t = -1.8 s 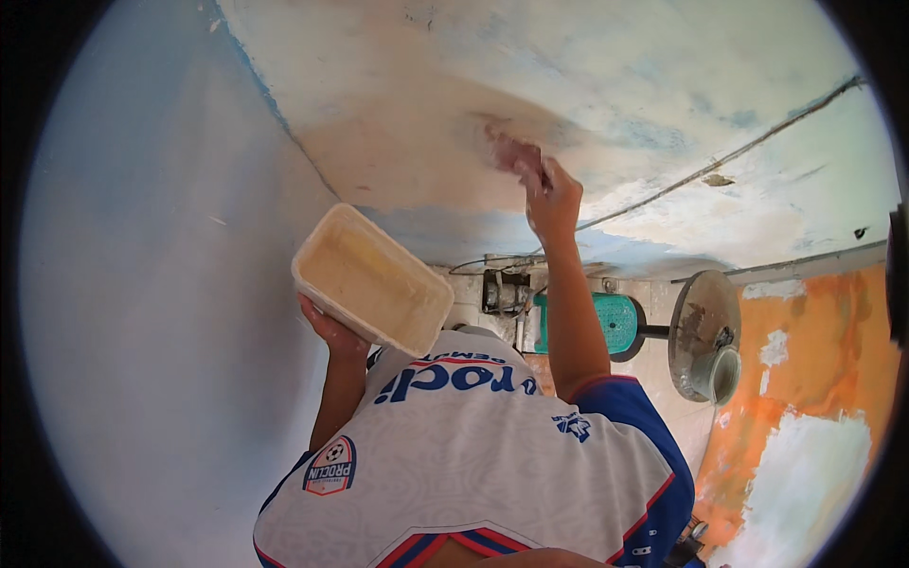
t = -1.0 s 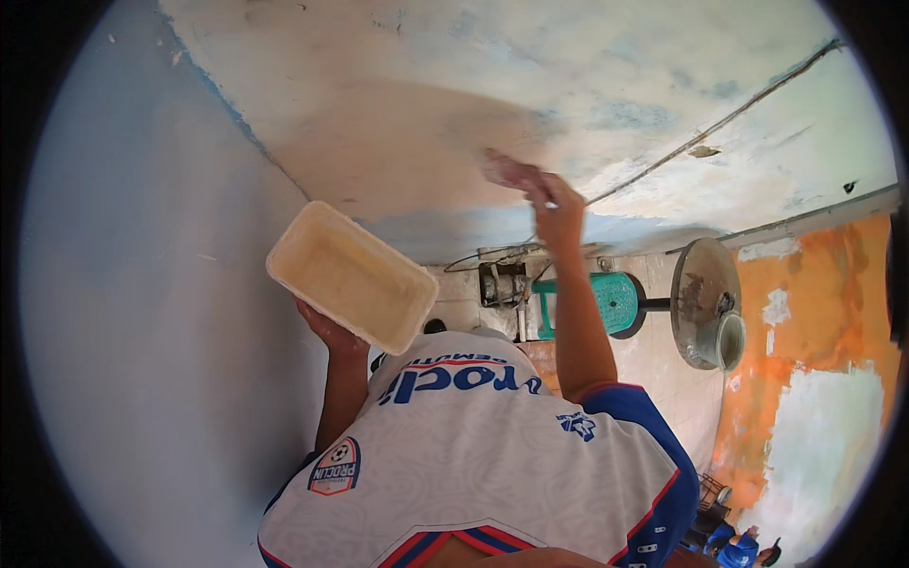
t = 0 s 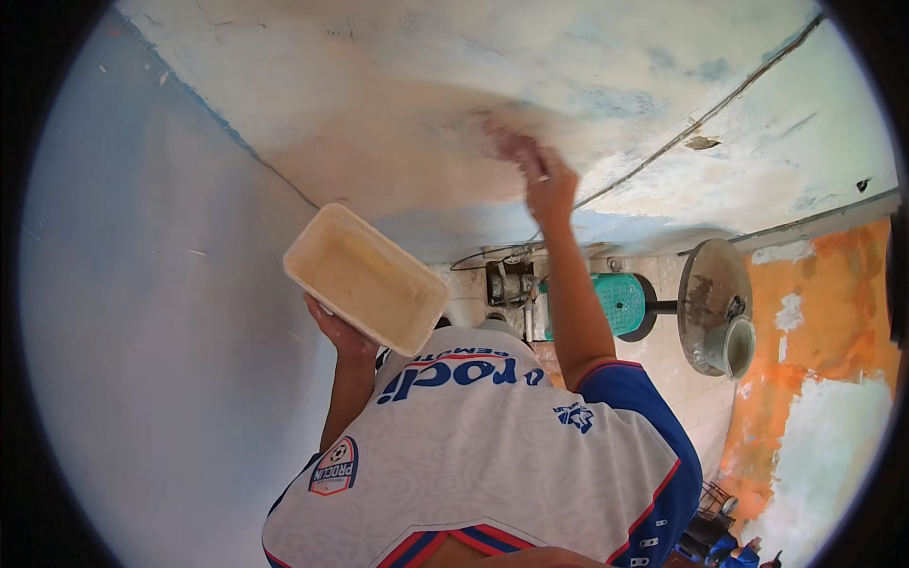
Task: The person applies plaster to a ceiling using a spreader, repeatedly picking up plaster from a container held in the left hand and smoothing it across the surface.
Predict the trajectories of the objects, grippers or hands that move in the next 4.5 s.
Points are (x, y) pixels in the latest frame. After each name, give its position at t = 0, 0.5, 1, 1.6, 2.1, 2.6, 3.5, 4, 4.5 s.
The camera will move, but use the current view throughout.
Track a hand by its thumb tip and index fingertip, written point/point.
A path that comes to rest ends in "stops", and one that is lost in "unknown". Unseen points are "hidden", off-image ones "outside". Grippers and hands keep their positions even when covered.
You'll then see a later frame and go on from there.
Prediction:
cream rectangular plastic container: (365, 280) (402, 288) (434, 308) (396, 298) (339, 272) (324, 267) (332, 264) stops
red plaster spreader: (511, 145) (522, 134) (566, 127) (666, 126) (656, 137) (669, 134) (570, 135) (540, 140) (489, 144)
left hand: (306, 294)/(334, 260) (343, 313)/(367, 271) (383, 339)/(398, 295) (349, 317)/(370, 283) (326, 265)/(362, 237) (314, 258)/(345, 233) (306, 266)/(333, 241) (300, 274)/(323, 248) (296, 277)/(317, 250)
right hand: (538, 156)/(543, 152) (554, 151)/(550, 143) (589, 148)/(589, 136) (655, 140)/(651, 136) (651, 151)/(650, 148) (665, 149)/(662, 144) (585, 149)/(588, 141) (569, 149)/(567, 148) (524, 159)/(530, 151)

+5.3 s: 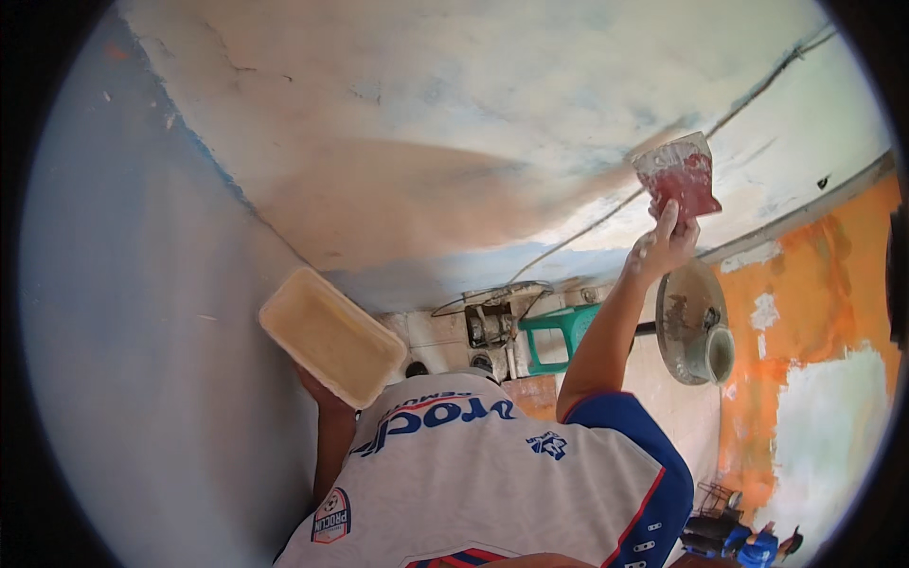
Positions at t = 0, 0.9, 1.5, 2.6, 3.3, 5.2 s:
cream rectangular plastic container: hidden (333, 325) (332, 345) (345, 350) (345, 340) (348, 355)
red plaster spreader: (677, 176) (513, 193) (391, 238) (398, 261) (396, 254) (436, 239)
right hand: (661, 201)/(656, 200) (533, 210)/(535, 207) (418, 248)/(422, 244) (425, 266)/(425, 262) (420, 257)/(422, 253) (459, 250)/(465, 250)

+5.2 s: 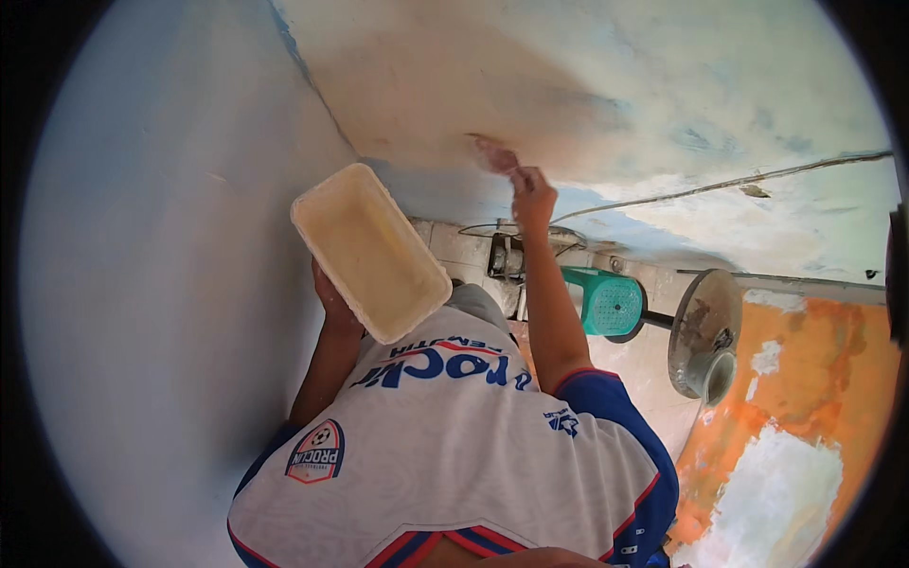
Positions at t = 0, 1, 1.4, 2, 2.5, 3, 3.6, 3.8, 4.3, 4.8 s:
cream rectangular plastic container: (371, 253) (381, 277) (391, 262) (421, 240) (420, 227) (415, 237) (409, 250) (397, 259) (394, 266) (409, 273)
red plaster spreader: (497, 156) (614, 172) (504, 158) (544, 175) (654, 169) (691, 169) (639, 167) (478, 190) (626, 151) (461, 189)
left hand: (319, 251)/(344, 222) (338, 287)/(360, 260) (351, 276)/(371, 250) (366, 249)/(404, 220) (365, 238)/(403, 211) unknown
right hand: (519, 175)/(524, 176) (611, 192)/(610, 193) (524, 175)/(528, 172) (559, 188)/(563, 186) (672, 199)/(671, 197) (692, 205)/(689, 203) (641, 196)/(640, 199) (489, 195)/(497, 195) (631, 175)/(635, 178) (476, 198)/(483, 193)

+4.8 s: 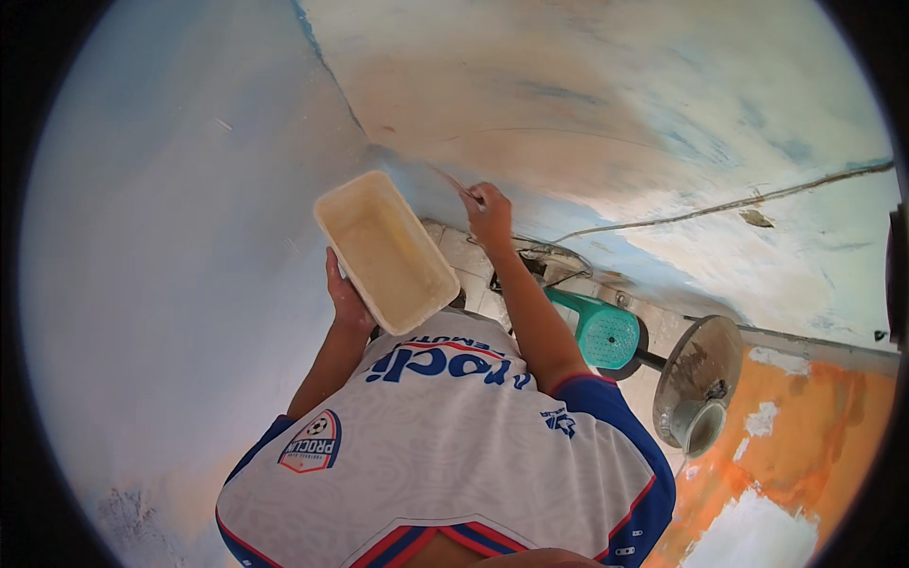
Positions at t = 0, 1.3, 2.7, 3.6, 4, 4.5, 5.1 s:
cream rectangular plastic container: (386, 253) (368, 256) (380, 223) (440, 273) (401, 272) (347, 275) (356, 258)
red plaster spreader: (454, 185) (547, 154) (703, 197) (690, 184) (632, 227) (446, 181) (594, 167)
left hand: (328, 252)/(371, 232) (311, 253)/(355, 232) (337, 219)/(364, 197) (402, 283)/(420, 256) (351, 280)/(377, 251) (296, 277)/(319, 250) (305, 246)/(331, 225)
right hand: (468, 195)/(476, 192) (562, 179)/(569, 179) (698, 217)/(704, 217) (689, 209)/(697, 207) (628, 245)/(631, 229) (446, 191)/(454, 184) (598, 180)/(608, 178)

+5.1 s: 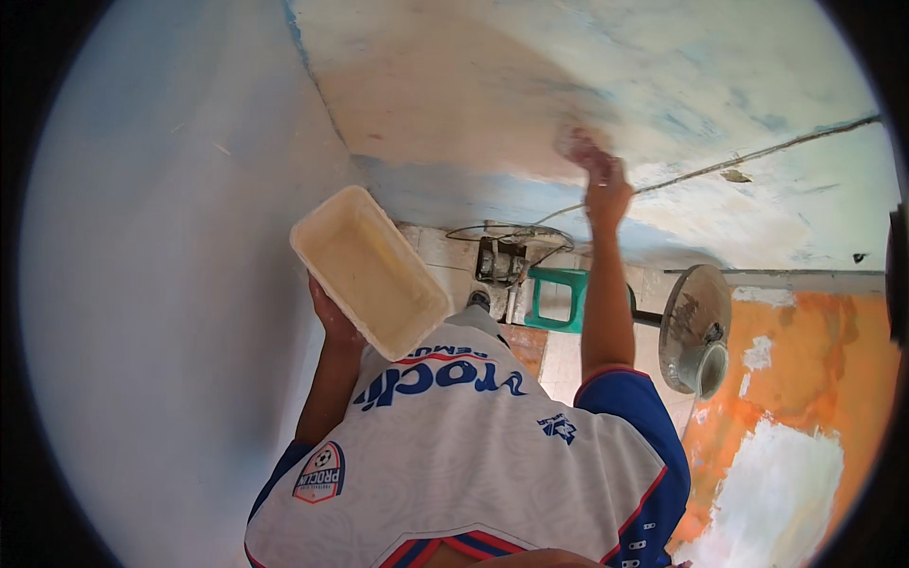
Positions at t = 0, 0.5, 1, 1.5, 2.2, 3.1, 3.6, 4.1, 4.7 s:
cream rectangular plastic container: (371, 273) (370, 264) (405, 252) (437, 251) (470, 276) (466, 246) (457, 198) (443, 207) (412, 178)
red plaster spreader: (585, 149) (559, 182) (690, 175) (645, 149) (650, 146) (669, 169) (587, 198) (549, 195) (529, 208)
left hand: (315, 270)/(337, 243) (319, 259)/(343, 233) (352, 249)/(378, 226) (387, 251)/(414, 224) (433, 283)/(448, 254) (422, 250)/(445, 220) (370, 175)/(419, 146) (354, 178)/(406, 154) (327, 177)/(369, 153)
right hand: (592, 160)/(599, 157) (577, 192)/(584, 183) (688, 191)/(689, 187) (645, 155)/(647, 145) (655, 154)/(656, 147) (674, 186)/(679, 183) (597, 210)/(609, 206) (570, 206)/(580, 214) (561, 224)/(560, 210)

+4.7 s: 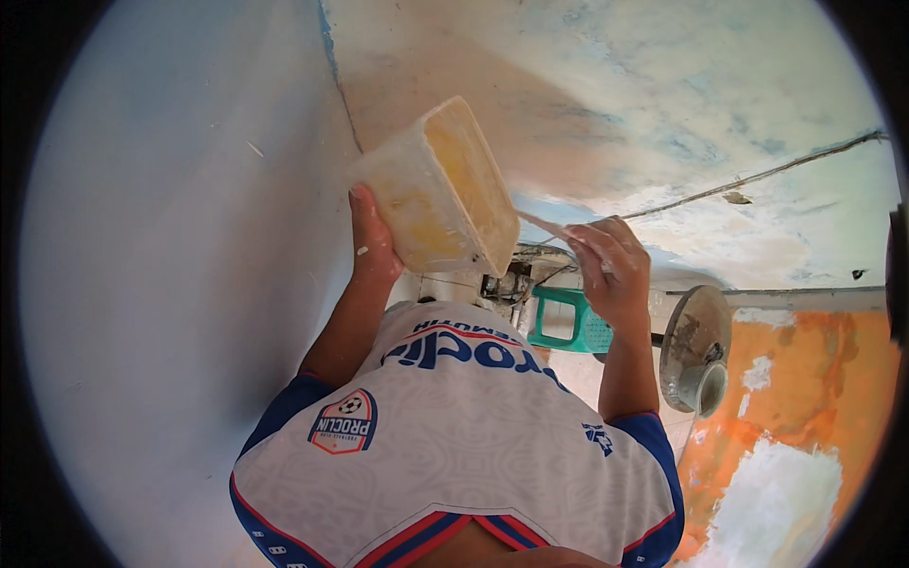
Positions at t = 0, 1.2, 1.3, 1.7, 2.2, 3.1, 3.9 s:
cream rectangular plastic container: (433, 192) (448, 207) (449, 207) (466, 228) (467, 220) hidden (404, 245)
red plaster spreader: (547, 226) (529, 205) (529, 203) (553, 178) (555, 190) (597, 165) (549, 156)
left hand: (352, 185)/(392, 165) (375, 198)/(381, 174) (376, 202)/(385, 176) (400, 210)/(406, 185) (386, 198)/(416, 180) unknown
right hand: (576, 242)/(576, 228) (565, 230)/(533, 203) (565, 229)/(535, 201) (580, 224)/(554, 185) (581, 229)/(566, 206) (616, 179)/(614, 174) (572, 176)/(579, 170)

